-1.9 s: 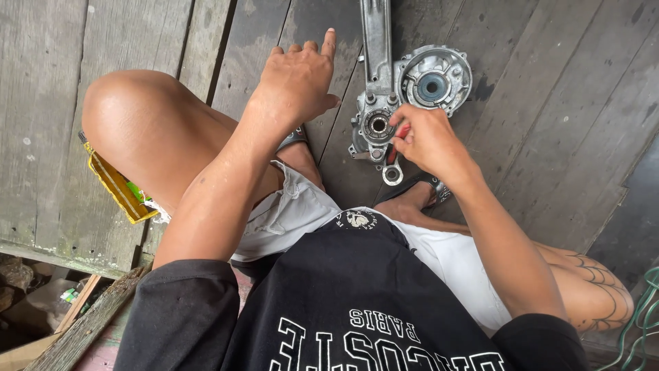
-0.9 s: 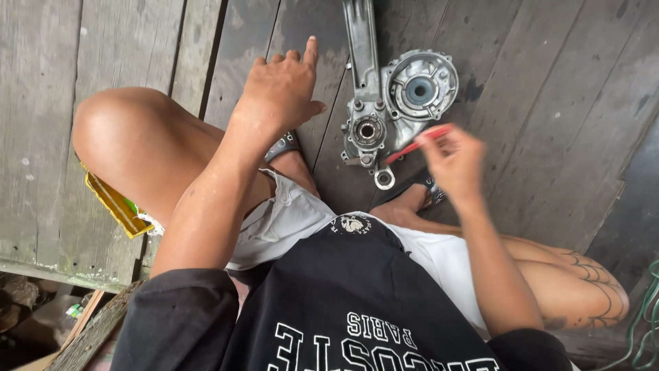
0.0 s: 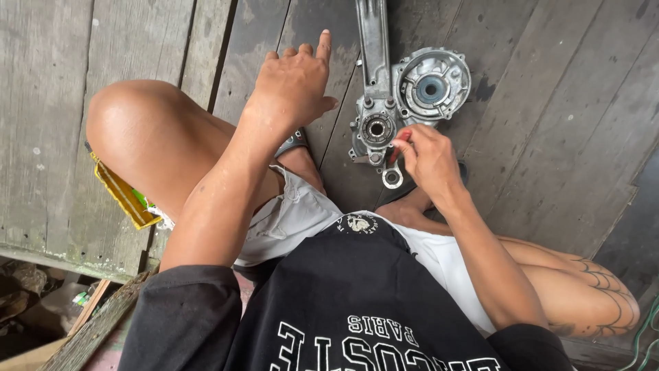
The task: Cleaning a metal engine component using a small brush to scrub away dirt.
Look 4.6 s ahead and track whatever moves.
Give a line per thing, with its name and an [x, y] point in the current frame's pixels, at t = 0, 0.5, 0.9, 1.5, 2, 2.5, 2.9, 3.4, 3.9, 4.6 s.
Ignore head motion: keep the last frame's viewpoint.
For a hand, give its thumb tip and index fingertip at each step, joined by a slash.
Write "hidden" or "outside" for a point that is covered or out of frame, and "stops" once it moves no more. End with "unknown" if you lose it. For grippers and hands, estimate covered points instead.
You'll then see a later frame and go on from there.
red toothbrush: [399, 143] [395, 146] [470, 110] [408, 153] [408, 158] [396, 177] [410, 177] [405, 175] [403, 175] [396, 169]
left hand: [330, 101]/[320, 32] [329, 102]/[320, 33] [326, 108]/[321, 37] [346, 139]/[350, 83] [354, 171]/[345, 113] stops
right hand: [397, 142]/[400, 141] [393, 147]/[396, 147] [482, 104]/[487, 104] [415, 169]/[410, 173] [419, 176]/[409, 186] [400, 191]/[393, 207] [421, 193]/[415, 208] [407, 189]/[403, 203] [408, 190]/[402, 202] [398, 184]/[385, 198]

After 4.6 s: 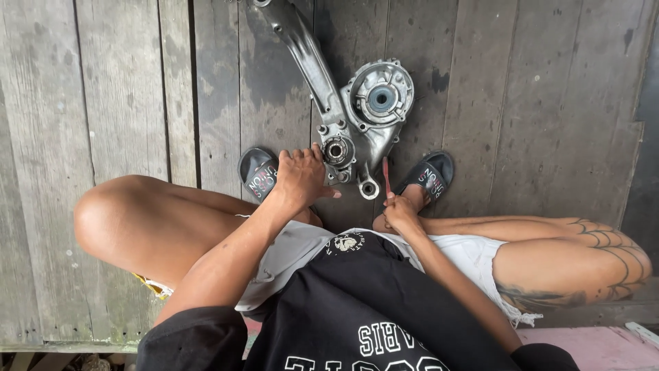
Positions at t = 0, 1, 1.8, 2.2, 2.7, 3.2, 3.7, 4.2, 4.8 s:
red toothbrush: [387, 179] [402, 151] [397, 158] [394, 160] [403, 147] [410, 142] [417, 124] [449, 102] [439, 76]
right hand: [393, 193]/[385, 209] [405, 161]/[392, 172] [400, 168]/[389, 181] [396, 170]/[385, 184] [407, 152]/[398, 163] [414, 152]/[402, 165] [422, 132]/[413, 145] [449, 119]/[437, 130] [448, 85]/[437, 102]

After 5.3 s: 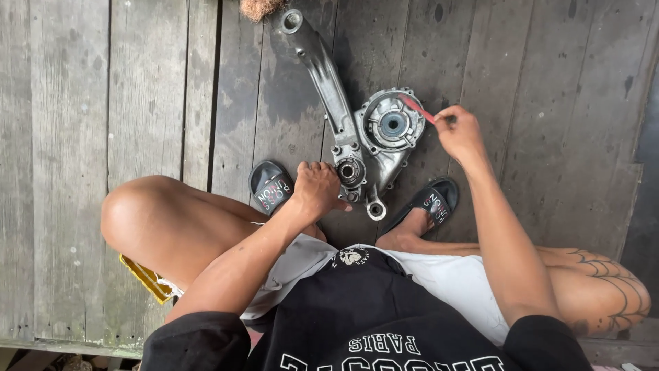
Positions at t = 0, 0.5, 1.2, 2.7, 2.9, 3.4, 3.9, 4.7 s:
red toothbrush: [423, 112] [394, 119] [385, 120] [357, 136] [353, 110] [345, 125] [340, 118] [344, 122]
right hand: [440, 121]/[439, 120] [408, 119]/[412, 120] [401, 112]/[401, 113] [373, 134]/[373, 137] [365, 108]/[367, 112] [351, 113]/[354, 105] [351, 99]/[352, 99] [345, 96]/[352, 98]

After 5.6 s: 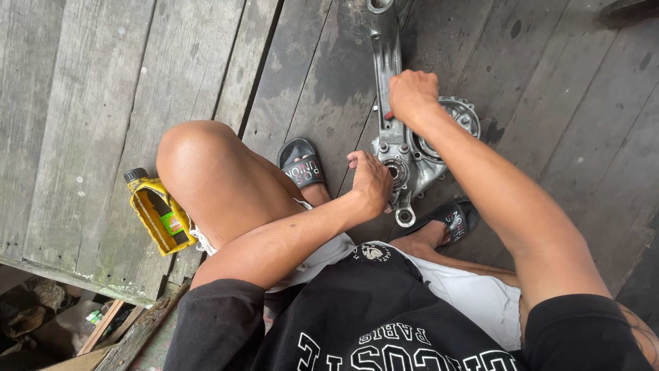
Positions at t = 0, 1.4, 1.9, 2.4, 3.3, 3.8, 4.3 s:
red toothbrush: [390, 114] [399, 70] [400, 65] [394, 53] outside outside hidden
left hand: [387, 210]/[365, 173] [388, 204]/[365, 175] [388, 203]/[365, 174] [387, 204]/[366, 177] [390, 203]/[367, 178] [379, 186]/[371, 176] [376, 188]/[380, 169]
right hand: [401, 96]/[402, 97] [410, 63]/[420, 60] [412, 62]/[426, 64] [406, 56]/[417, 60] outside outside unknown

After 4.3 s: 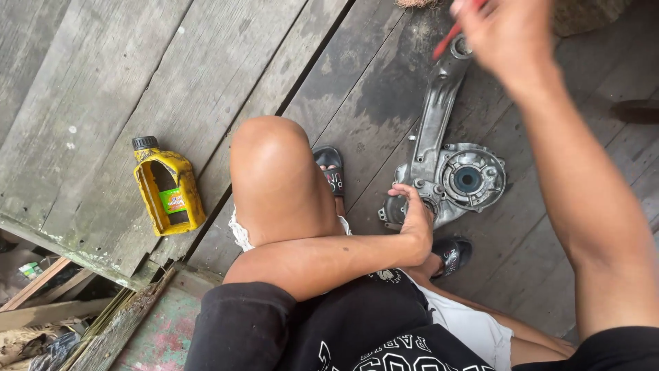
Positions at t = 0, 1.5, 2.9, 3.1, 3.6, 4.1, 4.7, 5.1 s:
red toothbrush: hidden [454, 93] [435, 93] [429, 105] [425, 141] [427, 140] [420, 145] [416, 149]
left hand: [397, 224]/[403, 204] [436, 221]/[427, 211] [428, 113]/[432, 114] [427, 127]/[430, 127] [426, 159]/[426, 157] [423, 160]/[421, 160] [412, 163]/[409, 164] [410, 163]/[405, 166]

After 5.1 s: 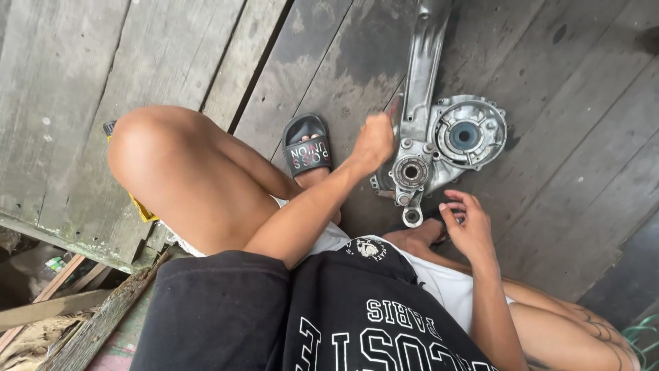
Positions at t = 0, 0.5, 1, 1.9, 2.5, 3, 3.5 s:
red toothbrush: [392, 110] [394, 105] [393, 107] [411, 90] [414, 57] [416, 23] [394, 52]
left hand: [388, 127]/[385, 130] [367, 113]/[372, 108] [370, 117]/[373, 123] [395, 95]/[391, 95] outside [400, 41]/[400, 42] [379, 53]/[384, 57]

